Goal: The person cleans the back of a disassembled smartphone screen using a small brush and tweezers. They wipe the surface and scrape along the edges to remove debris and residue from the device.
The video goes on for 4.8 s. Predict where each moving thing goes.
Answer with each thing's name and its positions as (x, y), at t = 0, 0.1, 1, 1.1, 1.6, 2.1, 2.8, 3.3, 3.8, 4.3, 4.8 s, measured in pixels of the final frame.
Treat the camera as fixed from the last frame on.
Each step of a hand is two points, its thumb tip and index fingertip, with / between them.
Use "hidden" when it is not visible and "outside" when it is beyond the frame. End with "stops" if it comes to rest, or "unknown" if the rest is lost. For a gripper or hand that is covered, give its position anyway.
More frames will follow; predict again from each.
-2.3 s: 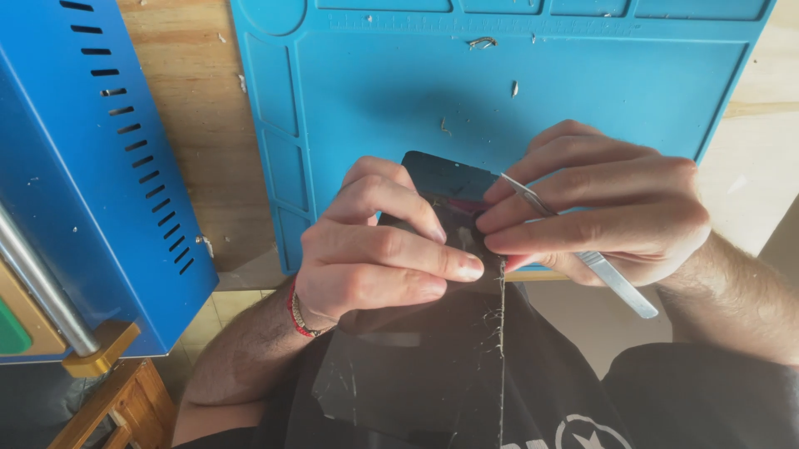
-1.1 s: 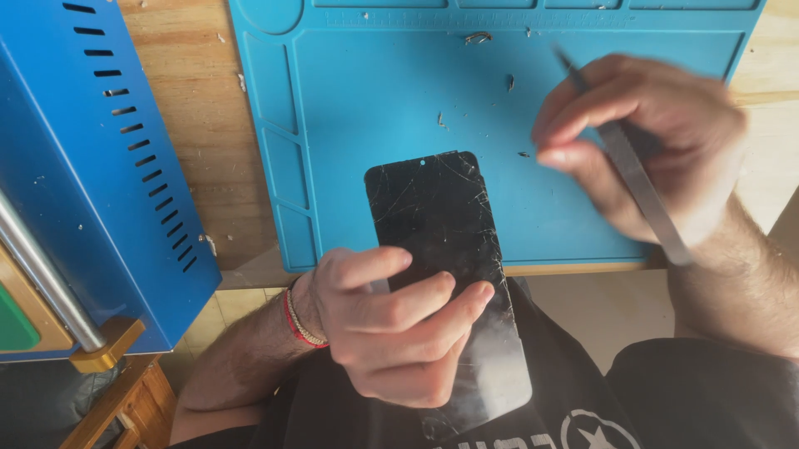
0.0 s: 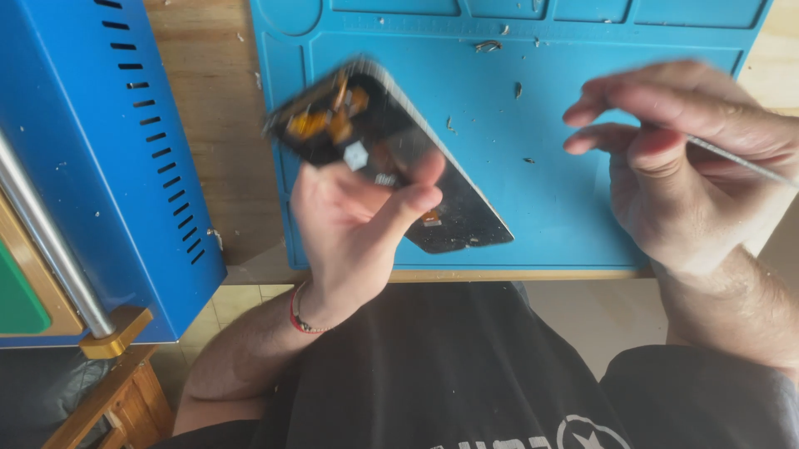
cracked smartphone screen: (406, 172) (410, 152) (413, 137) stops
metal scalpel: (712, 150) (690, 139) (590, 136) (591, 137) (589, 134) (588, 134) (589, 128) stops
left hand: (437, 193)/(401, 158) (448, 177)/(398, 111) (461, 169)/(387, 121) (463, 171)/(377, 112) (463, 169)/(373, 109) (463, 171)/(359, 101) (463, 171)/(349, 98) (459, 166)/(358, 96) (458, 161)/(360, 97) (462, 165)/(380, 105) (461, 164)/(366, 94)
right hand: (646, 141)/(623, 91) (605, 140)/(608, 114) (520, 155)/(556, 133) (521, 155)/(557, 133) (519, 155)/(554, 133) (518, 157)/(552, 133) (517, 148)/(552, 127) (518, 152)/(554, 130) (519, 155)/(555, 131) (519, 153)/(558, 129) (515, 147)/(559, 125)

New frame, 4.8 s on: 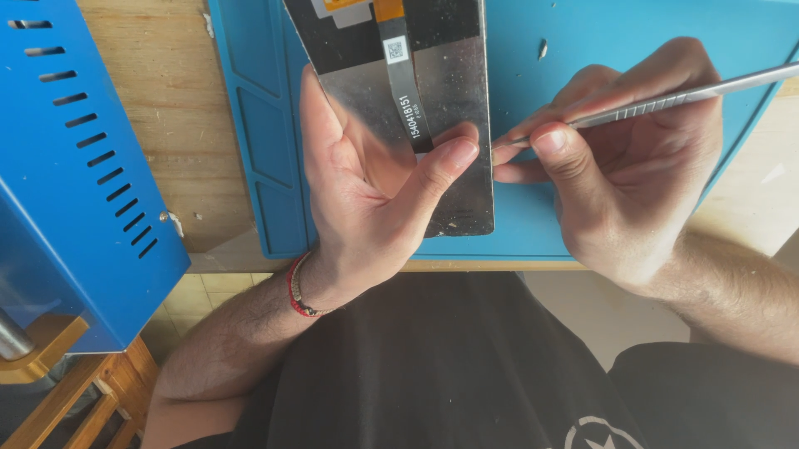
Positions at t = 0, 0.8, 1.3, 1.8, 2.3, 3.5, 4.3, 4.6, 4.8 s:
metal scalpel: (649, 107) (641, 112) (640, 113) (636, 120) (636, 119) (643, 140) (640, 137) stops
left hand: (468, 145)/(351, 51) (466, 139)/(373, 85) (468, 150)/(334, 53) (468, 147)/(338, 57) (466, 142)/(356, 71) (466, 131)/(385, 66) (463, 132)/(380, 69) (467, 132)/(383, 68) (462, 135)/(373, 67)
right hand: (543, 129)/(601, 101) (556, 131)/(593, 108) (551, 131)/(592, 102) (543, 140)/(591, 108) (542, 144)/(598, 110) (543, 152)/(568, 148) (533, 158)/(570, 145) (535, 155)/(586, 128) (536, 157)/(576, 131)

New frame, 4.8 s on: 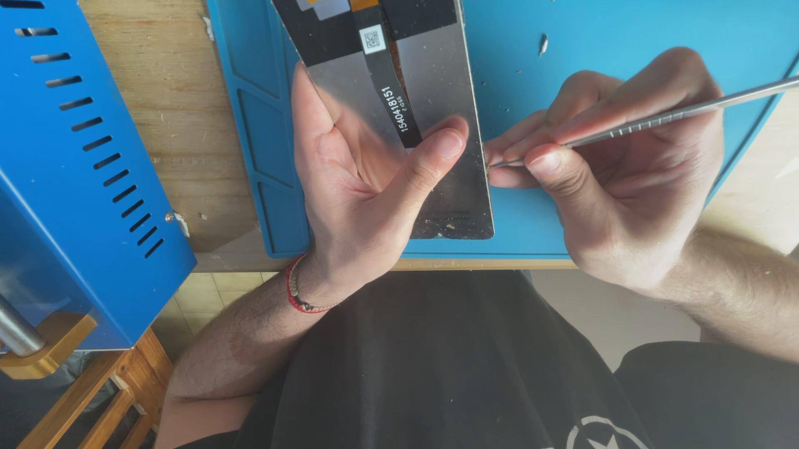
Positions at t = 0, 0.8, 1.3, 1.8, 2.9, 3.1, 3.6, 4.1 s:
cracked smartphone screen: (401, 109) (393, 110) (401, 119) (394, 119) (407, 118) (407, 122) (390, 119) (410, 125)
metal scalpel: (639, 126) (638, 129) (631, 120) (586, 177) (679, 68) (673, 84) (693, 157) (570, 181)
left hand: (460, 132)/(369, 65) (446, 135)/(320, 46) (454, 141)/(333, 46) (453, 136)/(374, 73) (452, 151)/(365, 141) (460, 156)/(373, 132) (448, 140)/(362, 119) (458, 160)/(326, 52)
right hand: (535, 153)/(576, 126) (530, 151)/(562, 135) (533, 140)/(577, 117) (502, 192)/(494, 174) outside/(604, 0) (565, 34)/(590, 37) (568, 156)/(535, 132) (492, 191)/(481, 171)

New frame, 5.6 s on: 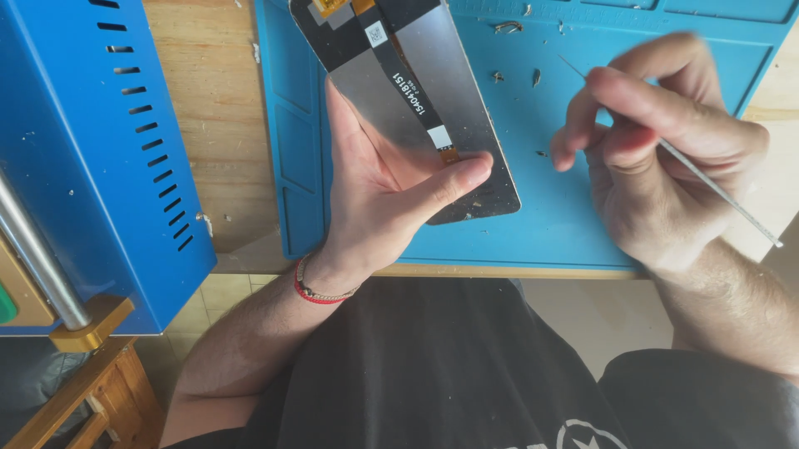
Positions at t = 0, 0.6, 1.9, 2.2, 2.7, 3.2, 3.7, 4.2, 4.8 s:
cracked smartphone screen: (412, 97) (436, 82) (436, 85) (432, 84) (435, 82) (436, 82) (433, 83) (443, 98) (452, 98)
metal scalpel: (668, 150) (640, 99) (645, 122) (641, 125) (645, 128) (642, 124) (679, 129) (593, 174) (591, 185)
left hand: (483, 160)/(399, 48) (486, 159)/(418, 101) (478, 161)/(375, 62) (481, 158)/(406, 79) (480, 155)/(400, 68) (484, 151)/(421, 95) (480, 161)/(396, 67) (484, 175)/(387, 70) (494, 176)/(438, 104)
right hand: (627, 135)/(598, 77) (565, 130)/(577, 123) (537, 144)/(597, 122) (531, 149)/(596, 124) (534, 145)/(603, 122) (538, 142)/(598, 123) (583, 124)/(593, 103) (508, 167)/(514, 156) (517, 163)/(515, 170)

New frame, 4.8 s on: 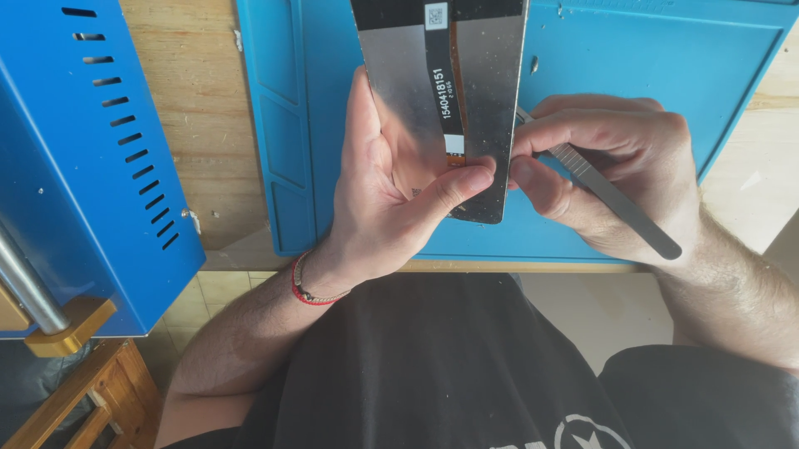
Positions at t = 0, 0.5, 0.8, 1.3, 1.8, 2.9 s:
cracked smartphone screen: (444, 87) (390, 299) (446, 321) (451, 318) (454, 324) (460, 329)
metal scalpel: (591, 178) (625, 169) (608, 211) (578, 208) (583, 222) (582, 211)
left hand: (489, 170)/(429, 94) (391, 242)/(415, 216) (441, 262)/(443, 279) (455, 245)/(447, 266) (457, 243)/(451, 262) (459, 258)/(441, 289)
right hand: (514, 156)/(511, 163) (547, 170)/(534, 159) (560, 226)/(532, 223) (537, 221)/(513, 215) (536, 212)/(520, 216) (534, 219)/(521, 210)

